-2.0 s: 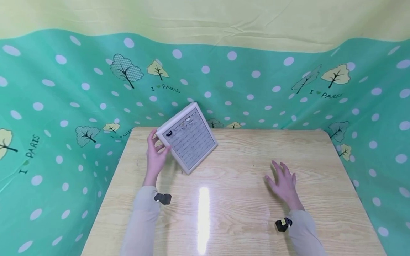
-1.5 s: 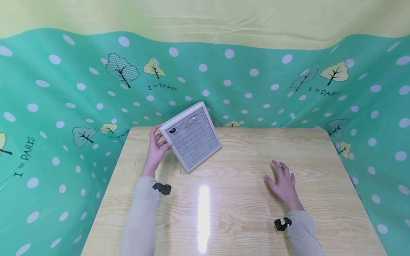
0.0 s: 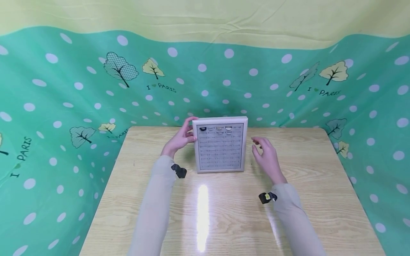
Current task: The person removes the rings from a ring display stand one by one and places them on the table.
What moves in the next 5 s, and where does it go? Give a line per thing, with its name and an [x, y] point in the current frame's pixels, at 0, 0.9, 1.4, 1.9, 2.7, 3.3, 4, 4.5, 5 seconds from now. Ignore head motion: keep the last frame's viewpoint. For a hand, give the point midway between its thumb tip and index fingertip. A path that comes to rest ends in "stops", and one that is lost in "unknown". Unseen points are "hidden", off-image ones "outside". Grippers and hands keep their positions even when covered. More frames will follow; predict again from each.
thin silver ring: [236, 127] [237, 128] [237, 127] [237, 129] [240, 142] [251, 157] [252, 180] stops
right hand: [251, 142] [238, 129] [237, 128] [237, 129] [239, 143] [251, 159] [252, 183] stops

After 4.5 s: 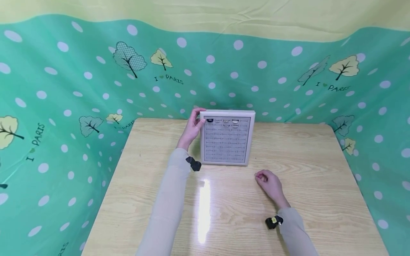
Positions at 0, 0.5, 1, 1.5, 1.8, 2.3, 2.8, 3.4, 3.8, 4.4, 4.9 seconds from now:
right hand: [255, 178] [254, 177] [254, 175] [251, 160] [251, 144] [246, 133] [239, 123] [232, 123] [232, 123] [233, 125] [234, 128]

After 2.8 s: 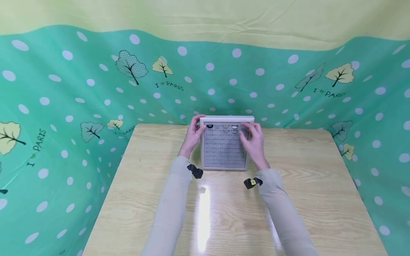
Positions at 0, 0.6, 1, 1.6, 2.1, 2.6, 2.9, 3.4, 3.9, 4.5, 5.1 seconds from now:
wide silver ring: [234, 127] [234, 127] [234, 127] [234, 128] [234, 130] [237, 134] [239, 135] [243, 139] [250, 148] [260, 157] [265, 168]
right hand: [239, 128] [232, 128] [232, 128] [233, 129] [233, 132] [236, 136] [238, 138] [242, 143] [249, 151] [259, 160] [265, 171]

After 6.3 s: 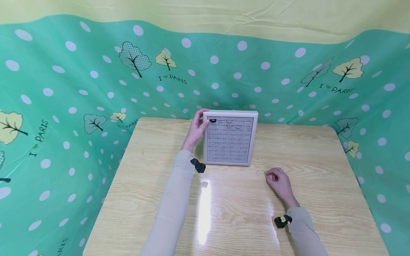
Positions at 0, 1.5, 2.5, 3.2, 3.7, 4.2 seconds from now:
right hand: [266, 177] [261, 160] [248, 139] [239, 129] [237, 127] [236, 128]

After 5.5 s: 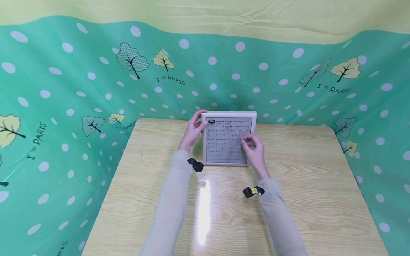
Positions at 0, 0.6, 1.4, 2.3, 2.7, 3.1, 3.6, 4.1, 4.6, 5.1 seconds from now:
slim silver band ring: [242, 139] [251, 147] [264, 163] [272, 174] [272, 174] [273, 174] [273, 175] [273, 174] hidden hidden
right hand: [241, 141] [250, 149] [264, 165] [272, 176] [273, 177] [273, 177] [273, 177] [273, 175] [270, 172] [262, 165]

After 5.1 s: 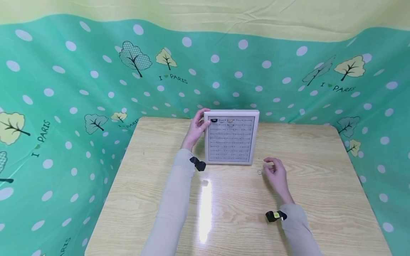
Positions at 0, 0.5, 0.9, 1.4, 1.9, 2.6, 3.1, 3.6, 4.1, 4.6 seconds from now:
thin metal ring: [231, 125] [231, 125] [231, 125] [231, 125] [231, 125] [230, 127] [230, 129] [229, 135] [232, 142] [236, 148]
right hand: [264, 164] [257, 153] [249, 144] [236, 134] [231, 128] [229, 128] [228, 130] [227, 136] [231, 142] [235, 149]

